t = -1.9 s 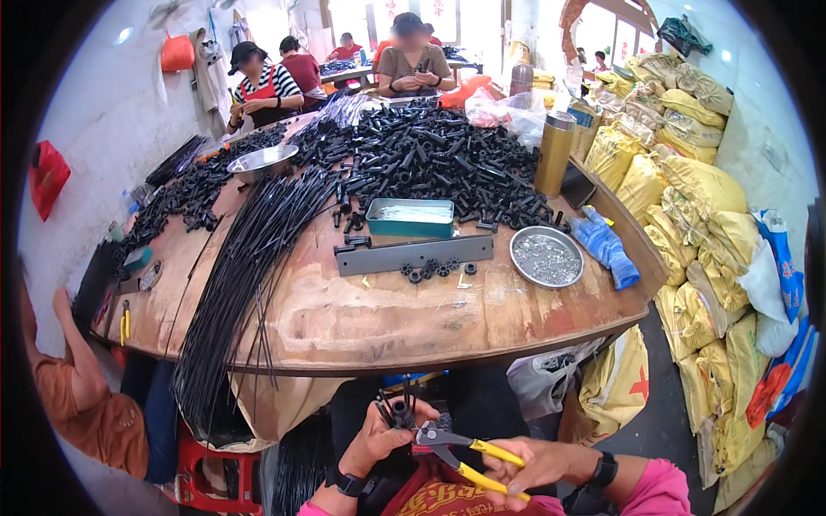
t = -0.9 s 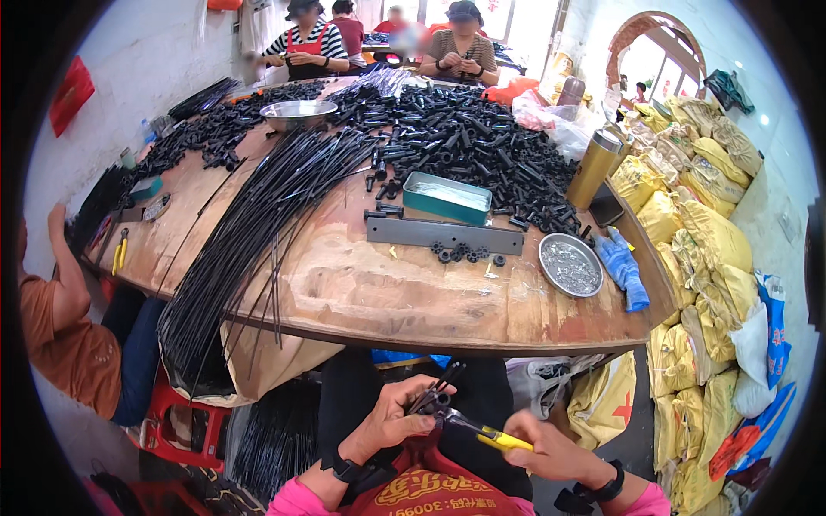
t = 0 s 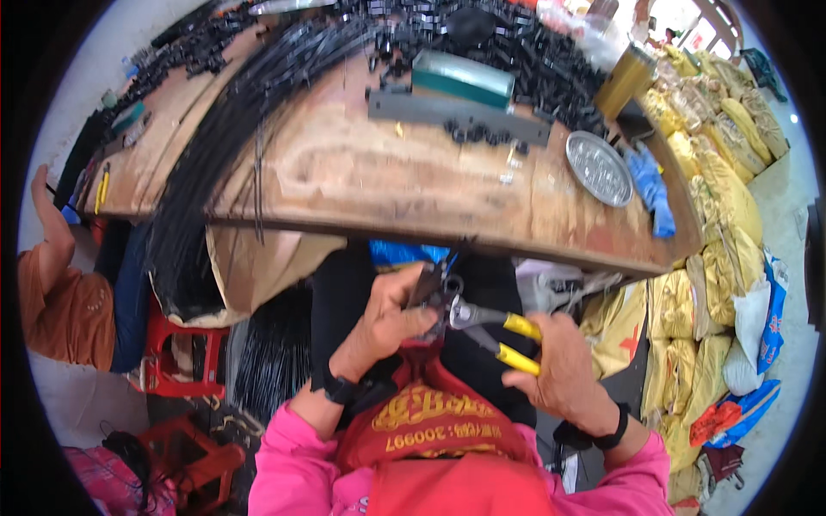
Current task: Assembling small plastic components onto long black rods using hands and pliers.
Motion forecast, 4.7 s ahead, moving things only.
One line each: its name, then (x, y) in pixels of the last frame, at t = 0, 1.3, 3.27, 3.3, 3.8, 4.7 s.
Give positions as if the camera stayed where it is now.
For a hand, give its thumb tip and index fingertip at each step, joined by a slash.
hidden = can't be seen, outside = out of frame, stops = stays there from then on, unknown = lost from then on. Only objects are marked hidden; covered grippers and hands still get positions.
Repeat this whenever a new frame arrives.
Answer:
yellow-handled cutting pliers: (493, 332) (452, 357) (621, 143) (611, 148) (499, 216) (484, 232)
bundle of black rods wired to a plastic sleeve: (436, 289) (410, 294) (400, 248) (401, 250) (411, 272) (391, 284)
left hand: (435, 319)/(450, 291) (413, 325)/(431, 313) (403, 283)/(447, 258) (407, 279)/(453, 255) (407, 305)/(446, 277) (392, 314)/(428, 286)
right hand: (501, 380)/(532, 316) (485, 397)/(465, 407) (590, 200)/(587, 193) (577, 214)/(577, 204) (445, 295)/(451, 276) (414, 309)/(425, 293)

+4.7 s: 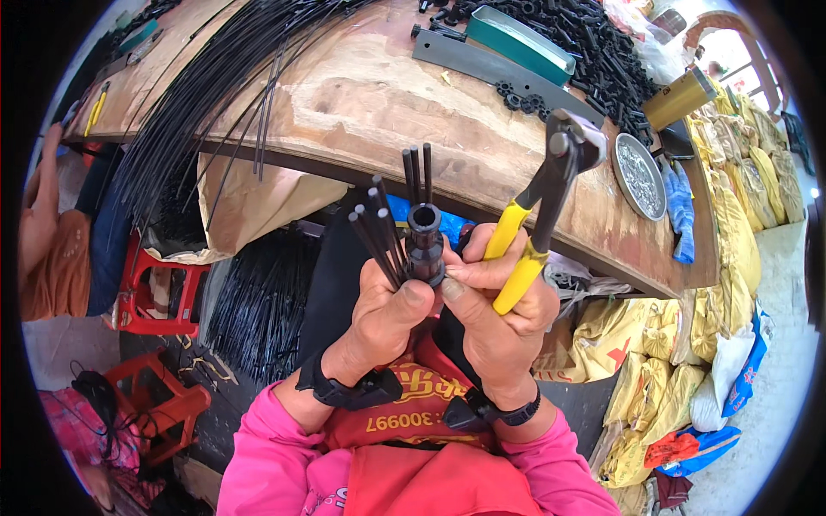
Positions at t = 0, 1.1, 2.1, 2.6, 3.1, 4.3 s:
yellow-handled cutting pliers: (538, 213) (481, 305) (472, 310) (476, 314) (466, 317) (568, 185)
bundle of black rods wired to a plastic sleeve: (416, 252) (404, 244) (397, 238) (420, 237) (410, 238) (127, 330)
left hand: (418, 292)/(455, 260) (419, 285)/(437, 255) (387, 265)/(427, 259) (413, 258)/(442, 259) (397, 259)/(438, 266) unknown
right hand: (437, 285)/(456, 269) (494, 349)/(490, 304) (487, 366)/(482, 350) (478, 369)/(482, 372) (472, 369)/(481, 367) (409, 369)/(408, 347)

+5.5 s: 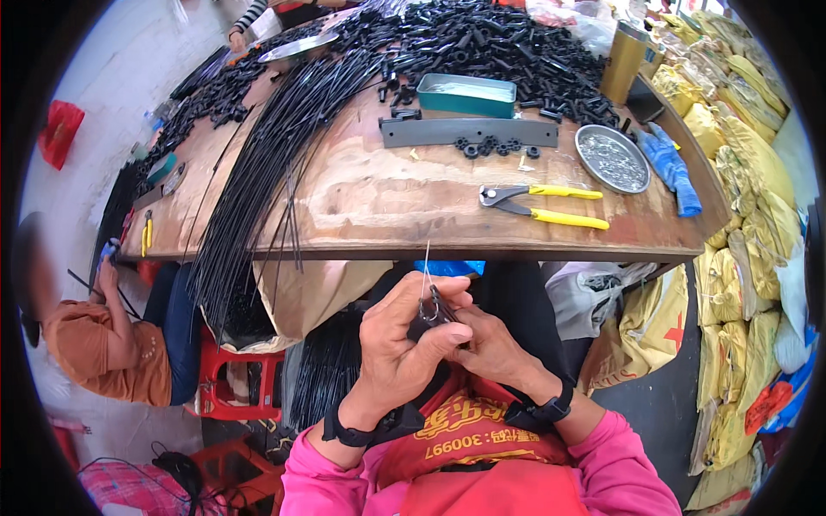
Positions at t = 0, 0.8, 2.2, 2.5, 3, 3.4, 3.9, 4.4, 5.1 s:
bundle of black rods wired to a plastic sleeve: (432, 316) (464, 333) (450, 325) (458, 307) (447, 309) (446, 299) (419, 283) (405, 279) (402, 282)
small black notched plastic ring: (533, 152) (533, 152) (533, 152) (533, 152) (534, 155) (474, 245) (415, 255) (393, 259) (388, 270)
left hand: (476, 345)/(458, 280) (486, 358)/(444, 331) (474, 320)/(453, 321) (471, 290)/(463, 297) (456, 298)/(462, 308) (446, 255)/(467, 255) (404, 255)/(417, 250) (373, 262)/(383, 247) (399, 284)/(386, 260)
right hand: (438, 350)/(450, 328) (468, 344)/(479, 327) (462, 332)/(480, 313) (535, 218)/(530, 207) (547, 159)/(539, 147) (492, 248)/(470, 228) (441, 298)/(442, 268) (409, 298)/(422, 287) (403, 303)/(422, 291)

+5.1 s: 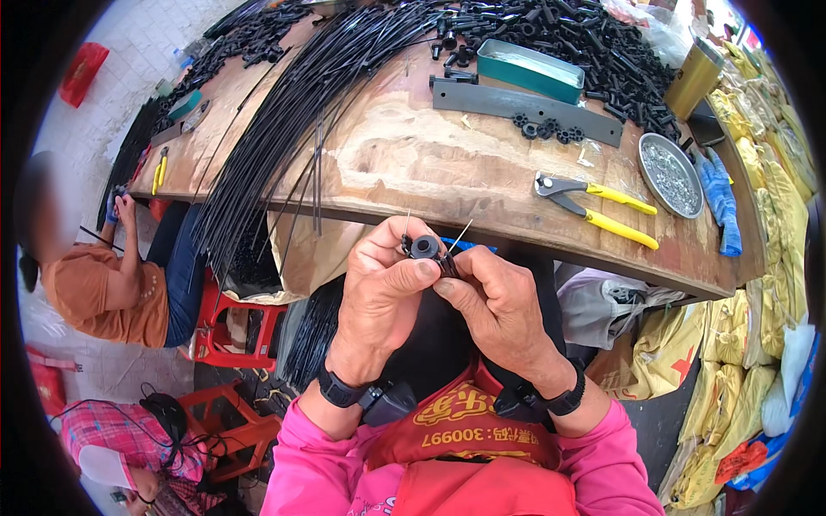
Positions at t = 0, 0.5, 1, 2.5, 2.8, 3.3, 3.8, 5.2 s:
bundle of black rods wired to a plastic sleeve: (439, 264) (443, 279) (439, 291) (543, 299) (521, 302) (518, 308) (489, 337) (483, 329)
small black notched plastic ring: (425, 248) (433, 263) (441, 277) (574, 303) (557, 304) (551, 292) (516, 318) (482, 303)
left hand: (437, 269)/(424, 236) (442, 285)/(429, 253) (441, 304)/(432, 274) (537, 316)/(530, 302) (527, 310)/(519, 292) (524, 306)/(511, 303) (502, 303)/(488, 303) (487, 300)/(488, 283)
right hand: (435, 288)/(457, 278) (451, 293)/(470, 291) (456, 297)/(466, 296) (545, 317)/(566, 284) (537, 311)/(549, 284) (539, 299)/(538, 263) (515, 328)/(496, 289) (508, 290)/(502, 307)

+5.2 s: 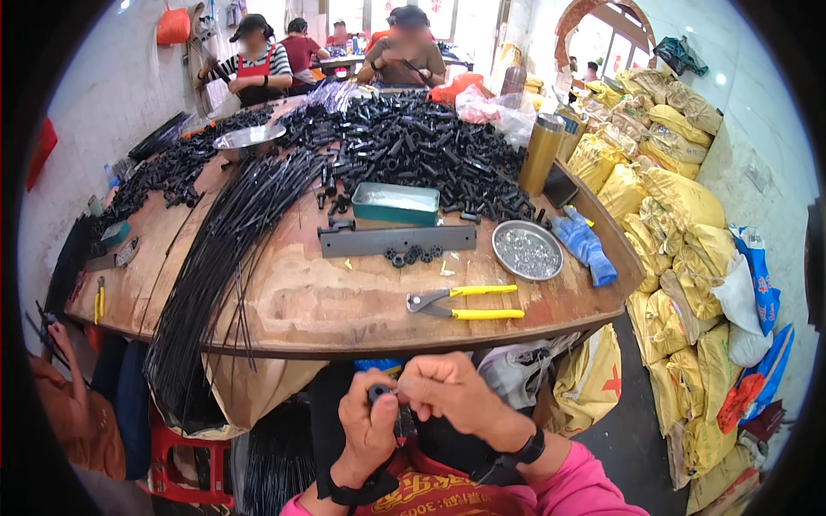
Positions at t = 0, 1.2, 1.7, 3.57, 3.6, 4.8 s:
yellow-handled cutting pliers: (454, 303) (442, 389) (443, 385) (421, 427) (422, 423) (414, 457)
bundle of black rods wired to a plastic sleeve: (394, 415) (378, 404) (388, 401) (360, 431) (362, 432) (367, 434)
small black notched plastic ring: (379, 395) (372, 396) (385, 393) (357, 425) (359, 426) (363, 427)
left hand: (387, 393)/(389, 383) (392, 400)/(391, 371) (405, 398)/(400, 376) (383, 435)/(385, 415) (384, 432)/(385, 413) (366, 438)/(394, 426)
right hand: (402, 384)/(403, 397) (471, 409)/(439, 381) (470, 393)/(439, 368) (452, 442)/(438, 411) (452, 429)/(441, 403) (453, 460)/(421, 482)

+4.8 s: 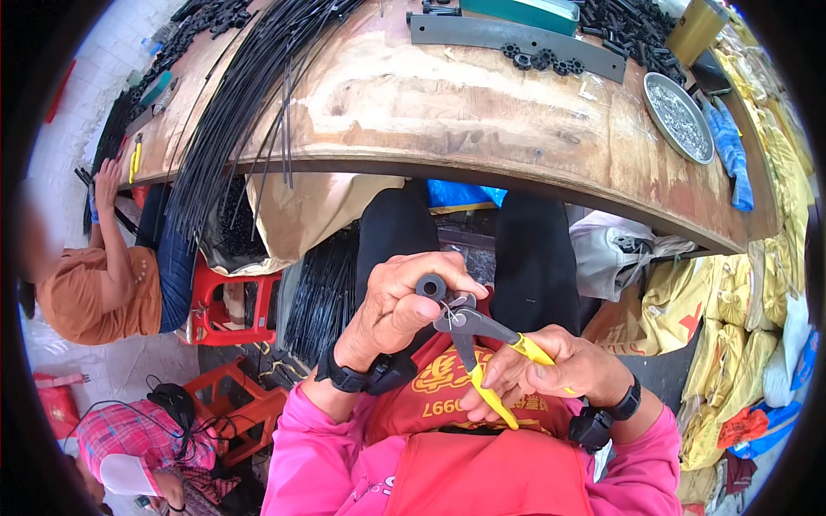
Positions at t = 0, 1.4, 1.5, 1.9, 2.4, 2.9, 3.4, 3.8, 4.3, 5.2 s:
yellow-handled cutting pliers: (490, 348) (659, 97) (658, 94) (667, 95) (646, 95) (556, 143) (559, 157) (565, 188) (579, 180) (549, 168)
bundle of black rods wired to a plastic sleeve: (434, 299) (469, 308) (478, 310) (471, 293) (469, 251) (470, 240) (487, 246) (478, 248) (465, 253) (463, 250)
small black notched plastic ring: (431, 288) (470, 283) (481, 286) (469, 268) (462, 220) (469, 225) (484, 232) (475, 233) (462, 239) (461, 236)
left hand: (434, 313)/(472, 291) (486, 296)/(506, 272) (496, 302)/(514, 274) (489, 288)/(499, 259) (465, 223)/(497, 217) (469, 242)/(503, 222) (488, 244)/(523, 226) (483, 251)/(505, 223) (459, 253)/(495, 234) (447, 246)/(496, 235)
right hand: (540, 368)/(484, 382) (676, 129)/(676, 126) (674, 122)/(676, 122) (677, 132)/(678, 126) (628, 145)/(619, 135) (516, 225)/(508, 206) (568, 197)/(544, 201) (510, 231)/(520, 218) (498, 240)/(509, 229) (487, 241)/(493, 230)

